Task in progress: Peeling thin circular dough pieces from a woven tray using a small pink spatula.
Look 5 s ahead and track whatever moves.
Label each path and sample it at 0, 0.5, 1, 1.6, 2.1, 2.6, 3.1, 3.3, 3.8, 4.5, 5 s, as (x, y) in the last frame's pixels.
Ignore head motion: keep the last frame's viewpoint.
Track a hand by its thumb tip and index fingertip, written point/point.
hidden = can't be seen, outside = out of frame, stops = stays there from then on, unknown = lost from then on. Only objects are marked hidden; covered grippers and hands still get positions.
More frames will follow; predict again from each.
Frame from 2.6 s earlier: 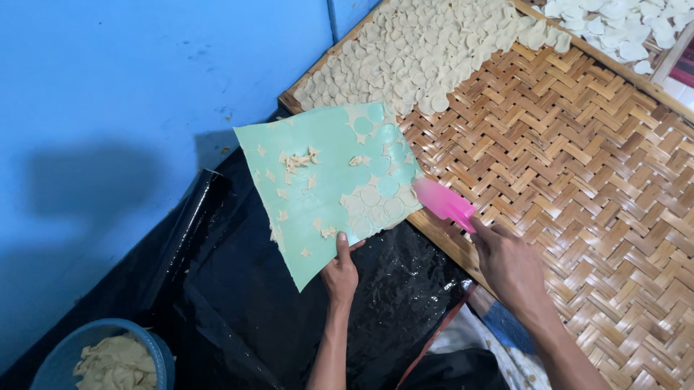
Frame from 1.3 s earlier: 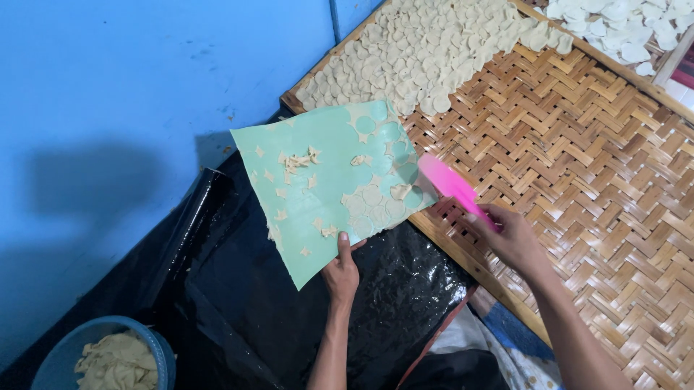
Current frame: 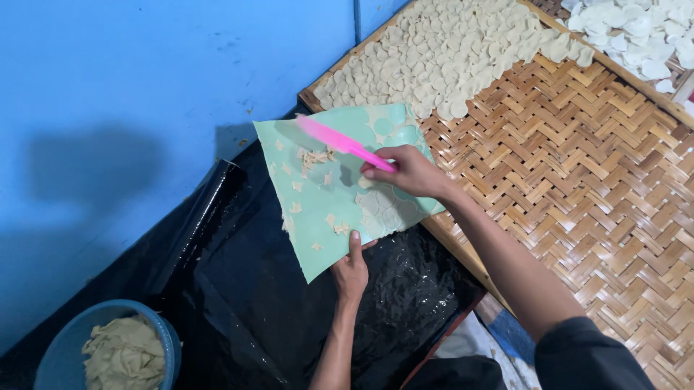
pink spatula: (342, 142) (357, 110) (420, 93) (433, 71) (415, 203) (414, 215) (406, 210) (403, 213) (405, 215) (446, 165) (469, 128)
thin round dough piece: (367, 182) (367, 151) (432, 128) hidden hidden hidden hidden hidden hidden hidden hidden
thin round dough piece: (385, 197) (385, 197) (385, 197) (385, 197) (385, 197) (385, 197) (373, 202) (370, 202) (371, 205) (417, 149) (437, 114)
right hand: (368, 175)/(364, 170) (370, 150)/(373, 144) (434, 126)/(436, 119) (440, 109)/(447, 93) (447, 234)/(445, 216) (444, 244)/(442, 228) (436, 240)/(433, 223) (435, 240)/(431, 221) (436, 238)/(433, 229) (471, 195)/(471, 187) (485, 154)/(489, 146)

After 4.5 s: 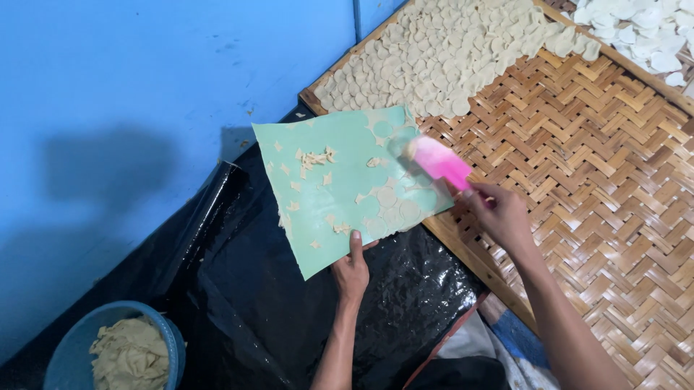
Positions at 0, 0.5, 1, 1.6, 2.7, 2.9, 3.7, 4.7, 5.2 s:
pink spatula: (444, 165) (466, 126) (431, 180) (420, 192) (437, 193) (438, 206) (421, 204) (494, 119) (497, 112)
thin round dough piece: (413, 148) (434, 114) (435, 116) (435, 116) (435, 116) (435, 116) (435, 116) hidden hidden
thin round dough piece: (386, 197) (386, 197) (386, 197) (386, 197) (386, 197) (386, 197) (388, 196) (467, 98) (470, 101)
right hand: (468, 195)/(469, 186) (483, 153)/(487, 145) (463, 206)/(461, 190) (448, 217)/(447, 202) (465, 221)/(465, 205) (464, 232)/(466, 220) (447, 227)/(446, 215) (504, 144)/(511, 136) (514, 155)/(515, 125)

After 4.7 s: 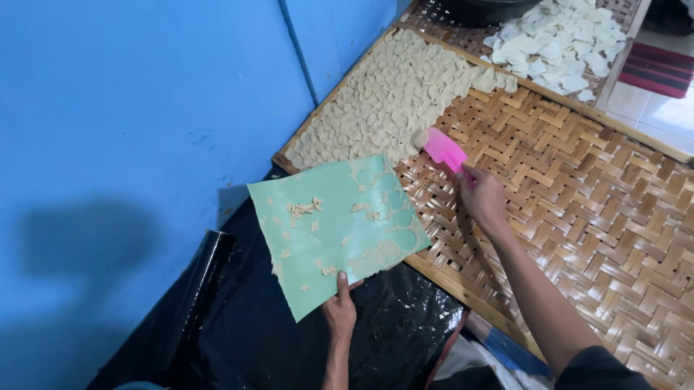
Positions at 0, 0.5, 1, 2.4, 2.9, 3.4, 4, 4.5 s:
green plastic sheet: (333, 227) (334, 228) (315, 207) (313, 208) (315, 207) (318, 206) (318, 206) (315, 211)
pink spatula: (448, 153) (449, 146) (423, 224) (409, 237) (436, 199) (453, 153) (459, 135) (404, 237)
thin round dough piece: (390, 250) (390, 250) (390, 250) (379, 220) (407, 181) (426, 138) stops
left hand: (343, 273)/(338, 262) (342, 274)/(339, 262) (325, 254)/(324, 244) (329, 254)/(326, 243) (330, 253)/(328, 243) (330, 252)/(329, 241) (331, 251)/(329, 241) (329, 256)/(325, 245)
right hand: (461, 173)/(466, 165) (472, 182)/(467, 156) (450, 257)/(448, 238) (435, 261)/(431, 267) (457, 229)/(450, 228) (468, 178)/(472, 171) (472, 167)/(475, 148) (429, 265)/(427, 247)

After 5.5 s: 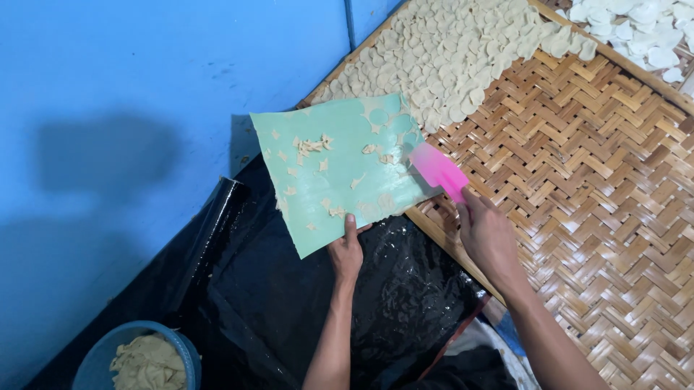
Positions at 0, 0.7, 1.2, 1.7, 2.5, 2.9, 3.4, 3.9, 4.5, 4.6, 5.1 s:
pink spatula: (441, 172) (459, 173) (426, 213) (417, 211) (513, 104) (525, 98) (404, 209) (420, 178) (460, 184) (433, 204) (407, 215)
thin round dough piece: (384, 200) (384, 200) (384, 200) (382, 202) (490, 85) (488, 85) hidden hidden hidden hidden hidden
right hand: (459, 204)/(464, 189) (476, 209)/(480, 193) (452, 239)/(452, 229) (449, 238)/(444, 223) (520, 133)/(527, 126) (533, 142)/(543, 117) (433, 236)/(431, 221) (442, 210)/(440, 195) (480, 219)/(484, 203) (464, 231)/(465, 217) (437, 239)/(437, 226)

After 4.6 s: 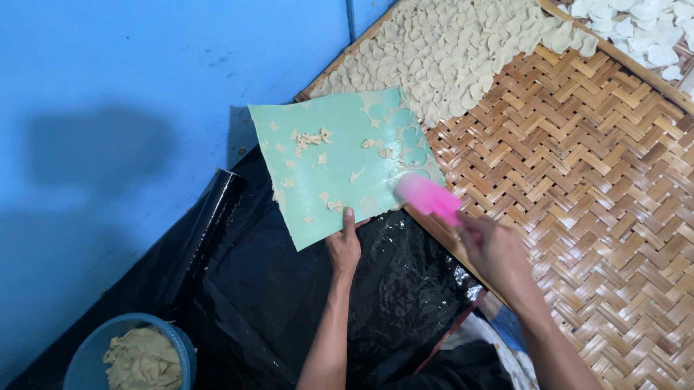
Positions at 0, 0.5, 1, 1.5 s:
pink spatula: (430, 199) (404, 210) (409, 202) (521, 107)
thin round dough piece: (368, 204) (368, 204) (373, 190) (493, 84)
right hand: (461, 227)/(462, 212) (434, 234)/(434, 221) (440, 233)/(434, 220) (526, 142)/(527, 133)

